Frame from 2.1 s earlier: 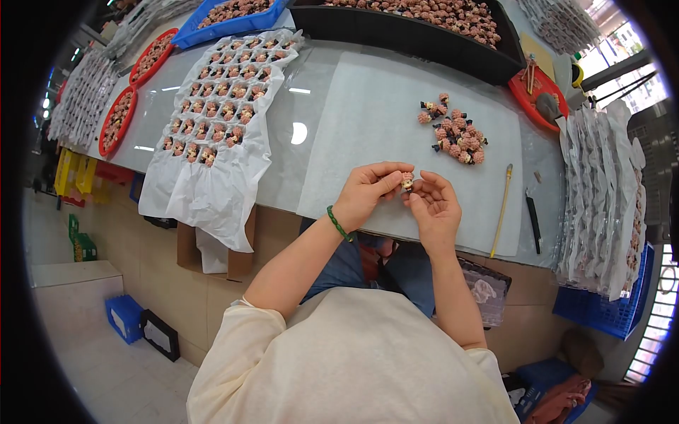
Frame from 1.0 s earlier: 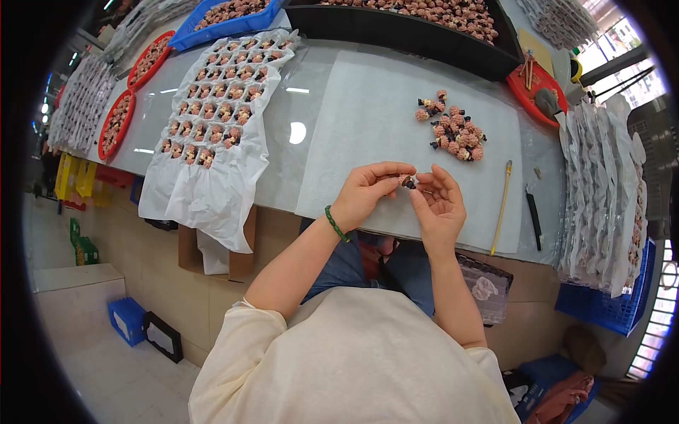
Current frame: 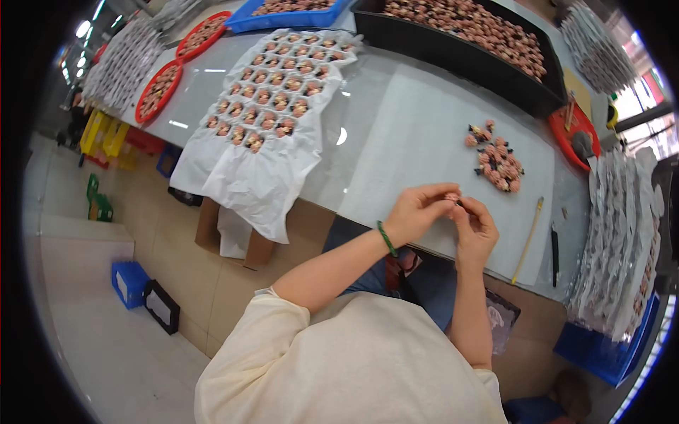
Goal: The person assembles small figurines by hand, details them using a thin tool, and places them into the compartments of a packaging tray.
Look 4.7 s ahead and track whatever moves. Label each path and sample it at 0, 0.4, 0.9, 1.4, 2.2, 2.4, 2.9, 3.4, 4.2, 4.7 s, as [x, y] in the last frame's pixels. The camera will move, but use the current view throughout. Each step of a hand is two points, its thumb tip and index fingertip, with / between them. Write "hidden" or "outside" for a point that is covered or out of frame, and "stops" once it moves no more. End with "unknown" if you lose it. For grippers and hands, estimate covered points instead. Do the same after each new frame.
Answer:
pink-haired figurine: [456, 206] [446, 210] [264, 143] [269, 147] [277, 154] stops
pink-haired figurine: [452, 197] [449, 198] hidden hidden [276, 146] stops
left hand: [449, 206]/[455, 184] [453, 217]/[455, 182] [273, 149]/[263, 122] [292, 160]/[274, 134] [396, 179]/[407, 161] [442, 200]/[452, 188] [446, 196]/[455, 189] [444, 190]/[451, 179] stops
right hand: [455, 208]/[460, 200] [461, 206]/[461, 199] [473, 203]/[457, 199] [472, 204]/[455, 201] [471, 196]/[477, 181] [510, 175]/[517, 161] [461, 202]/[461, 187] [456, 210]/[460, 193] [452, 212]/[464, 194] [450, 212]/[467, 193]

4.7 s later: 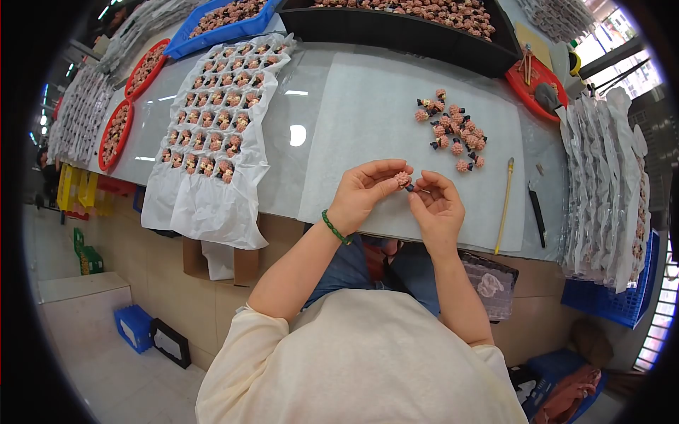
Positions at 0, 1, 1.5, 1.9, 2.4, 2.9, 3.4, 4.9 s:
pink-haired figurine: [404, 181] [391, 180] [389, 180] [383, 180] [375, 180] [375, 181] [375, 182] hidden
pink-haired figurine: [464, 166] [440, 175] [427, 179] [409, 188] [404, 182] [405, 184] [406, 183] [398, 188]
left hand: [397, 179]/[403, 162] [384, 164]/[396, 165] [380, 160]/[394, 168] [404, 182]/[413, 173] [397, 175]/[404, 169] [399, 178]/[408, 169] [399, 180]/[407, 169] [399, 199]/[399, 169]
right hand: [411, 195]/[424, 172] [443, 175]/[451, 160] [434, 173]/[434, 160] [419, 181]/[418, 166] [411, 193]/[412, 175] [409, 196]/[416, 173] [413, 195]/[423, 171] [426, 186]/[418, 182]

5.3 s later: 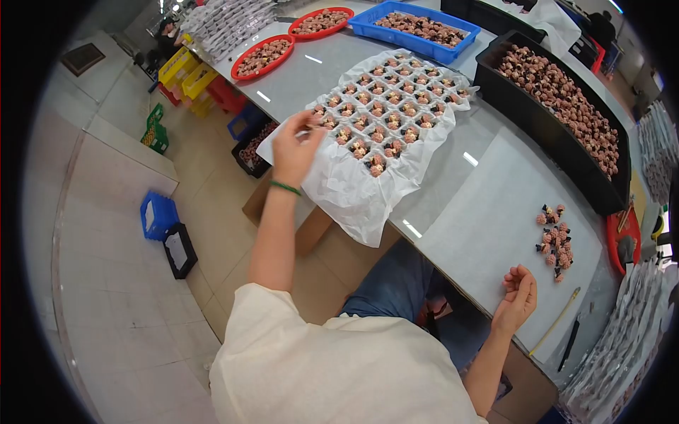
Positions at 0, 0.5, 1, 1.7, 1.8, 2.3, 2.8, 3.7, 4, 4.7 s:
pink-haired figurine: hidden hidden hidden hidden hidden [527, 253] [515, 261] [514, 262] [513, 259] [511, 248]
bunch of pink-haired figurines: [550, 225] [550, 225] [550, 225] [551, 225] [537, 233] [541, 243] stops
left hand: [321, 129]/[313, 111] [308, 125]/[304, 119] [309, 129]/[298, 117] [508, 264]/[524, 241] [506, 260]/[522, 235] [507, 242]/[515, 231] [512, 248]/[519, 247] [514, 254]/[521, 251] [511, 256]/[521, 246] [511, 237]/[519, 239]
right hand: [530, 276]/[520, 266] [529, 276]/[520, 267] [521, 275]/[516, 267] [538, 218]/[548, 209] [526, 231]/[534, 221] [528, 260]/[533, 250] [515, 270]/[536, 258] [508, 272]/[525, 261] [507, 272]/[529, 261] [528, 280]/[543, 270]

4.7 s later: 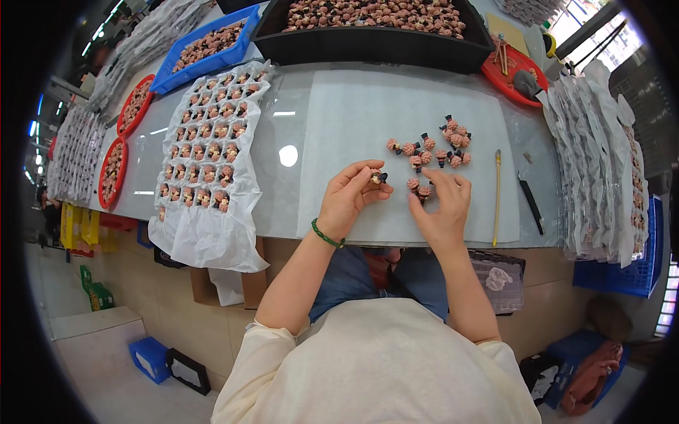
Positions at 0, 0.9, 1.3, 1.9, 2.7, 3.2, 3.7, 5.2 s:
pink-haired figurine: [378, 178] hidden hidden [364, 187] [380, 183] [359, 192] hidden [170, 213]
pink-haired figurine: [414, 185] [388, 189] [389, 189] [389, 187] [397, 196] [370, 187] [164, 216] [171, 218]
pink-haired figurine: [424, 193] hidden hidden hidden hidden hidden hidden [407, 194]
left hand: [367, 169]/[381, 163] [380, 178]/[391, 173] [380, 180]/[391, 176] [383, 185]/[389, 169] [386, 192]/[385, 168] [368, 198]/[365, 163] [167, 216]/[157, 209] [396, 182]/[398, 172]
right hand: [424, 191]/[429, 172] [396, 198]/[399, 179] [396, 202]/[400, 182] [397, 201]/[409, 176] [399, 197]/[404, 175] [418, 187]/[404, 179] [416, 189]/[402, 182] [412, 199]/[410, 187]

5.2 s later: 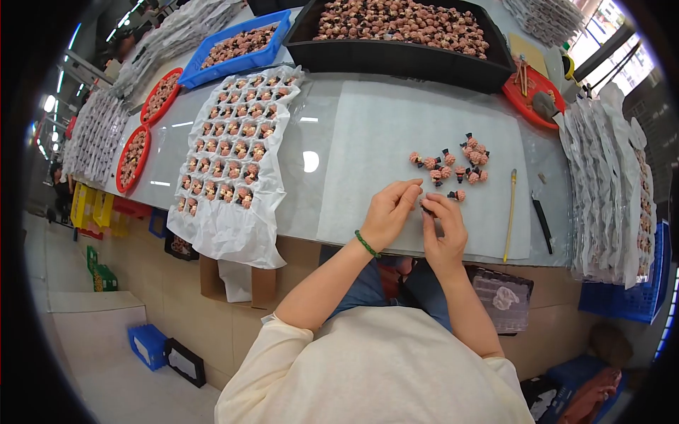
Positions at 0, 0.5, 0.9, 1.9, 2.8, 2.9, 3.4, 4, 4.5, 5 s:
pink-haired figurine: [426, 206] [419, 199] [418, 200] [418, 201] hidden hidden hidden [394, 196] [404, 196] [293, 205]
pink-haired figurine: [458, 195] [458, 195] [458, 195] [458, 195] [420, 196] [417, 196] [416, 197] [417, 201] [424, 204] [419, 199]
left hand: [416, 193]/[419, 184] [411, 193]/[420, 183] [412, 196]/[420, 184] [412, 197]/[417, 184] [410, 192]/[421, 189] [407, 191]/[419, 185] [409, 190]/[418, 184] [410, 196]/[417, 186] [409, 194]/[415, 179] [420, 209]/[426, 186]
right hand: [430, 211]/[429, 199] [428, 210]/[429, 196] [428, 212]/[426, 198] [422, 217]/[434, 198] [426, 205]/[429, 193] [423, 208]/[427, 195] [423, 209]/[426, 192] [422, 212]/[433, 192] [430, 208]/[440, 188] [430, 205]/[430, 195]

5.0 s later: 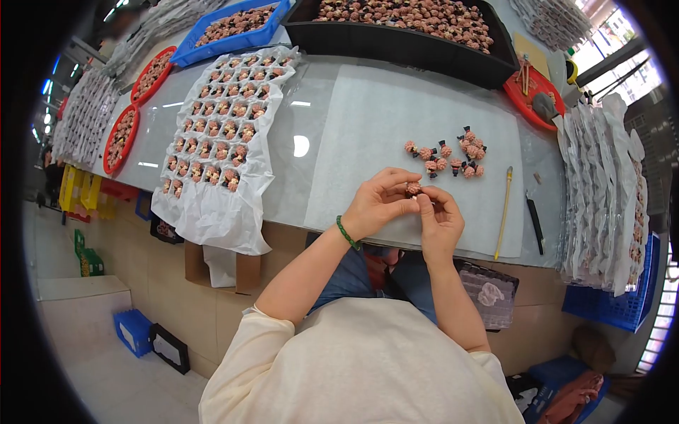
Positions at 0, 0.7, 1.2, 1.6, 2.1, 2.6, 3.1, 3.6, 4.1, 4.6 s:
pink-haired figurine: [282, 190] [164, 200] [171, 196] [178, 193] [187, 190] stops
pink-haired figurine: [414, 190] [166, 194] [173, 194] [179, 195] [188, 196] stops
pink-haired figurine: [431, 167] [431, 167] [431, 167] [431, 167] [405, 182] [404, 195] stops
left hand: [414, 201]/[421, 177] [178, 191]/[168, 181] [192, 193]/[184, 186] [198, 194]/[179, 181] [377, 186]/[383, 171] [393, 188]/[401, 176] [397, 191]/[404, 179] [397, 192]/[403, 175] [400, 202]/[406, 185] [396, 194]/[401, 177]
right hand: [425, 197]/[425, 186] [432, 194]/[420, 187] [430, 195]/[418, 189] [418, 195]/[421, 183] [410, 190]/[414, 181] [410, 204]/[410, 189] [409, 206]/[417, 187] [409, 207]/[422, 185] [412, 203]/[417, 186] [412, 205]/[418, 190]

